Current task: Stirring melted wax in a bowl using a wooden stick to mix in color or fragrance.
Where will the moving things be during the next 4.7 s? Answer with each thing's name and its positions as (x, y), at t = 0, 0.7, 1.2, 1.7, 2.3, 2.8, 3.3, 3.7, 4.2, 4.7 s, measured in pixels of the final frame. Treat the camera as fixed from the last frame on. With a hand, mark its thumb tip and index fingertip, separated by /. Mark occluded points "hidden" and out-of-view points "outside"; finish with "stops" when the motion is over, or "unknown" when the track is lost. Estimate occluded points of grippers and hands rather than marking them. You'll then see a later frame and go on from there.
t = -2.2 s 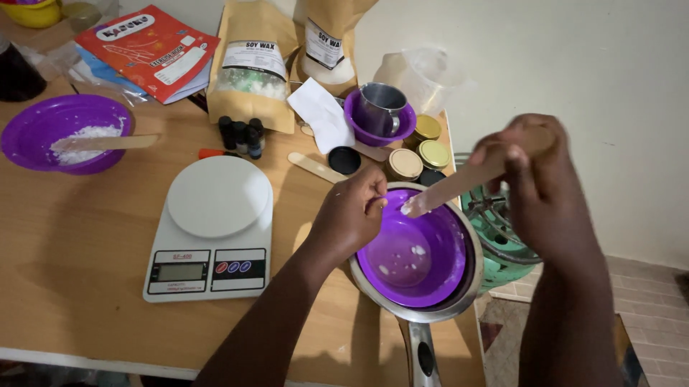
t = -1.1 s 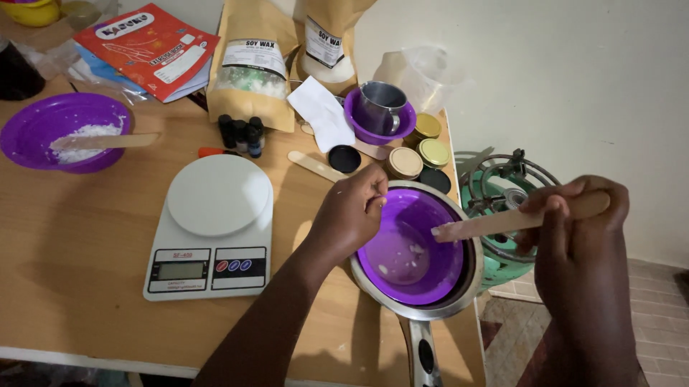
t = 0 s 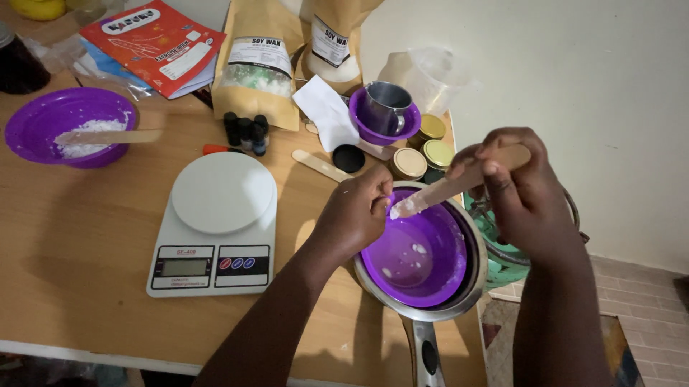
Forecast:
wooden stirring stick: (460, 184) (519, 262) (512, 226) (541, 271) (544, 293) (538, 259) (512, 205) (537, 249) (518, 202) (452, 183)
right hand: (488, 163)/(484, 157) (539, 253)/(560, 253) (546, 219)/(558, 212) (598, 241)/(601, 255) (614, 289)/(606, 290) (601, 248)/(596, 255) (557, 177)/(556, 183) (571, 234)/(581, 230) (543, 186)/(556, 181) (470, 159)/(459, 162)

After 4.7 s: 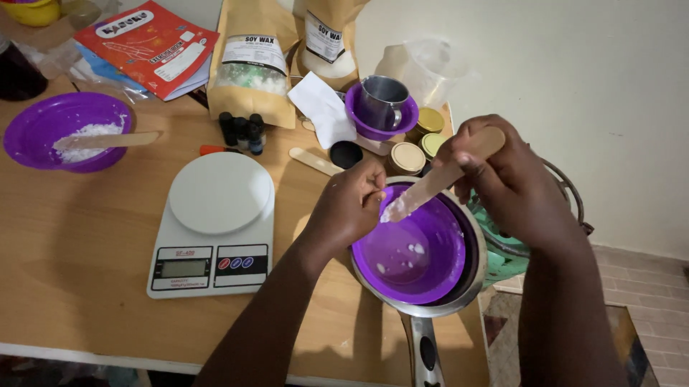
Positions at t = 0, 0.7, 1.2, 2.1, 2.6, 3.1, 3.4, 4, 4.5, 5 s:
wooden stirring stick: (442, 177) (478, 210) (513, 202) (487, 225) (518, 231) (549, 235) (517, 242) (493, 235) (515, 237) (545, 240)
right hand: (460, 152)/(450, 156) (524, 168)/(531, 196) (568, 162)/(570, 185) (538, 211)/(533, 195) (573, 212)/(572, 206) (606, 215)/(612, 214) (613, 206)/(593, 217) (549, 204)/(544, 210) (575, 206)/(568, 213) (617, 217)/(609, 223)

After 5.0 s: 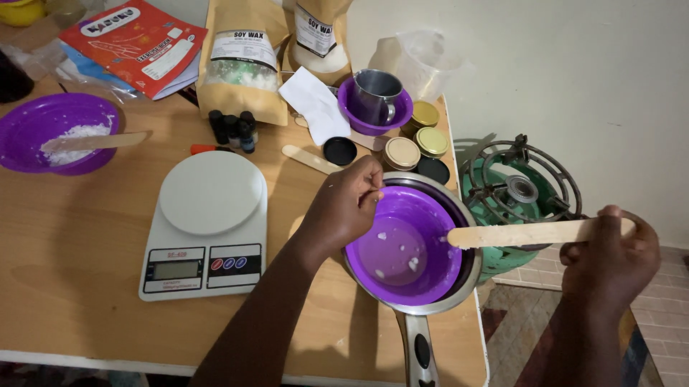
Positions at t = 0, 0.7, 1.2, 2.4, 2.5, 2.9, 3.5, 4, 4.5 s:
wooden stirring stick: (540, 233) (530, 247) (507, 205) (491, 247) (508, 238) (464, 253) (480, 250) (495, 290) (555, 313)
right hand: (613, 209)/(606, 216) (595, 252)/(608, 246) (566, 194)/(567, 187) (556, 242)/(553, 240) (571, 238)/(571, 227) (514, 238)/(517, 235) (545, 260)/(548, 251) (560, 308)/(558, 306) (662, 352)/(640, 333)

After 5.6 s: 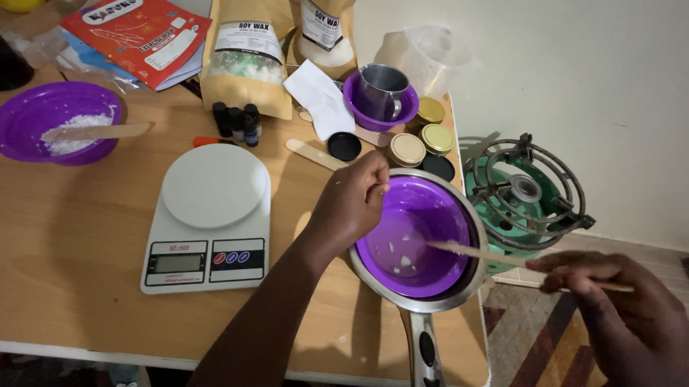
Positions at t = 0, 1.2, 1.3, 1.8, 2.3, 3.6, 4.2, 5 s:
wooden stirring stick: (527, 264) (525, 252) (535, 253) (540, 241) (522, 276) (523, 259) (517, 251) (542, 264)
right hand: (578, 273)/(559, 283) (606, 238)/(586, 241) (616, 240)/(595, 243) (659, 259)/(624, 246) (592, 290)/(590, 280) (600, 251)/(573, 253) (596, 242)/(576, 244) (584, 300)/(586, 273)

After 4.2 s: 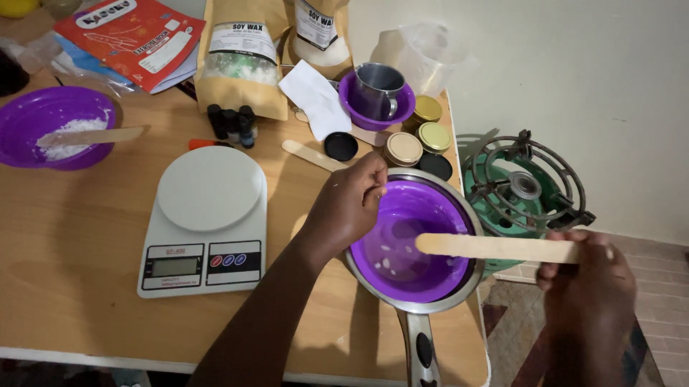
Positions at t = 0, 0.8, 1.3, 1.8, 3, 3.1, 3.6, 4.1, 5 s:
wooden stirring stick: (514, 249) (540, 262) (557, 290) (547, 295) (501, 239) (481, 231) (456, 272) (459, 261) (455, 253)
right hand: (593, 239)/(573, 242) (583, 298)/(584, 270) (683, 319)/(661, 313) (586, 308)/(610, 308) (536, 247)/(523, 234) (517, 252)/(505, 235) (490, 291)/(484, 275) (496, 284)/(482, 258) (485, 276)/(467, 264)

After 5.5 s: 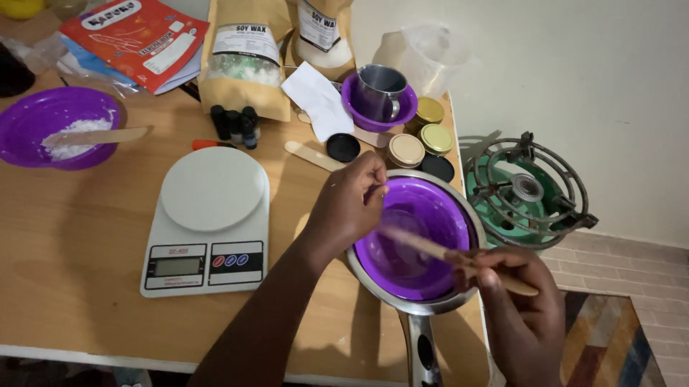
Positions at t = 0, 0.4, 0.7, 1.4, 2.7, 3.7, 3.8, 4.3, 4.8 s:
wooden stirring stick: (458, 259) (478, 252) (481, 278) (489, 255) (477, 265) (479, 271) (468, 272) (470, 244) (468, 241)
right hand: (486, 268)/(478, 266) (503, 262)/(504, 260) (513, 271)/(510, 275) (511, 260)/(511, 260) (507, 274)/(503, 268) (507, 277)/(506, 272) (499, 279)/(500, 272) (510, 253)/(502, 252) (509, 250)/(507, 247)

